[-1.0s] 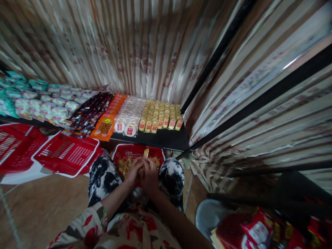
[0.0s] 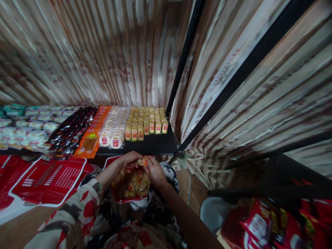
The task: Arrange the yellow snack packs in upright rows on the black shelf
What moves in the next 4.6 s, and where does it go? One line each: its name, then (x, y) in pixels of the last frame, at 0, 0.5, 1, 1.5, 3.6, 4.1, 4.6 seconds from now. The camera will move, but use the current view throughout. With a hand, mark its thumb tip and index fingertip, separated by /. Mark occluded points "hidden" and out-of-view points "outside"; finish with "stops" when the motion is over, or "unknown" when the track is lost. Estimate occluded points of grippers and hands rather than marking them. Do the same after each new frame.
yellow snack pack with red label: (144, 163) (152, 143) (150, 133) (147, 133) stops
left hand: (143, 158)/(142, 162) (148, 137)/(149, 140) (147, 140)/(148, 136) (146, 139)/(147, 136) unknown
right hand: (146, 167)/(143, 157) (150, 145)/(153, 140) (148, 134)/(151, 132) (148, 136)/(150, 134) (145, 162)/(145, 162) (141, 165)/(138, 163) (138, 163)/(135, 160)

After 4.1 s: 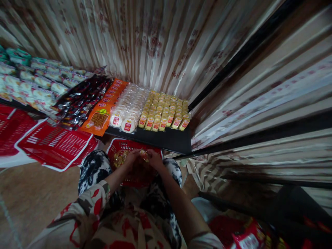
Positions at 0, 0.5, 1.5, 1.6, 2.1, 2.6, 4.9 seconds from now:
yellow snack pack with red label: (144, 155) (146, 153) (172, 134) (173, 131) (171, 124) stops
left hand: (142, 153)/(142, 152) (143, 150)/(141, 147) (170, 137)/(171, 132) (169, 137)/(171, 132) (168, 136)/(170, 128) (166, 136)/(169, 129) unknown
right hand: (148, 155)/(145, 153) (148, 155)/(146, 151) (174, 138)/(176, 134) (174, 135)/(177, 131) (172, 128)/(175, 126) (171, 127)/(170, 128) unknown

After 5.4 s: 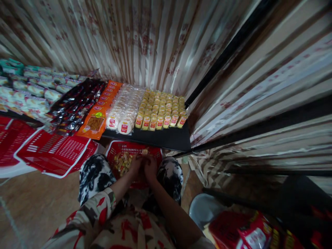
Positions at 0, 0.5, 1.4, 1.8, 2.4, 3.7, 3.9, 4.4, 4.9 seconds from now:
yellow snack pack with red label: (145, 152) (148, 153) (177, 128) (177, 124) (177, 122) (175, 124) (175, 124) (175, 124) hidden
right hand: (148, 162)/(145, 158) (151, 161)/(150, 159) (178, 133)/(179, 131) (177, 129)/(178, 127) (177, 130)/(177, 127) (178, 129)/(181, 125) (180, 129)/(182, 126) (179, 128)/(182, 127) (158, 97)/(157, 93)

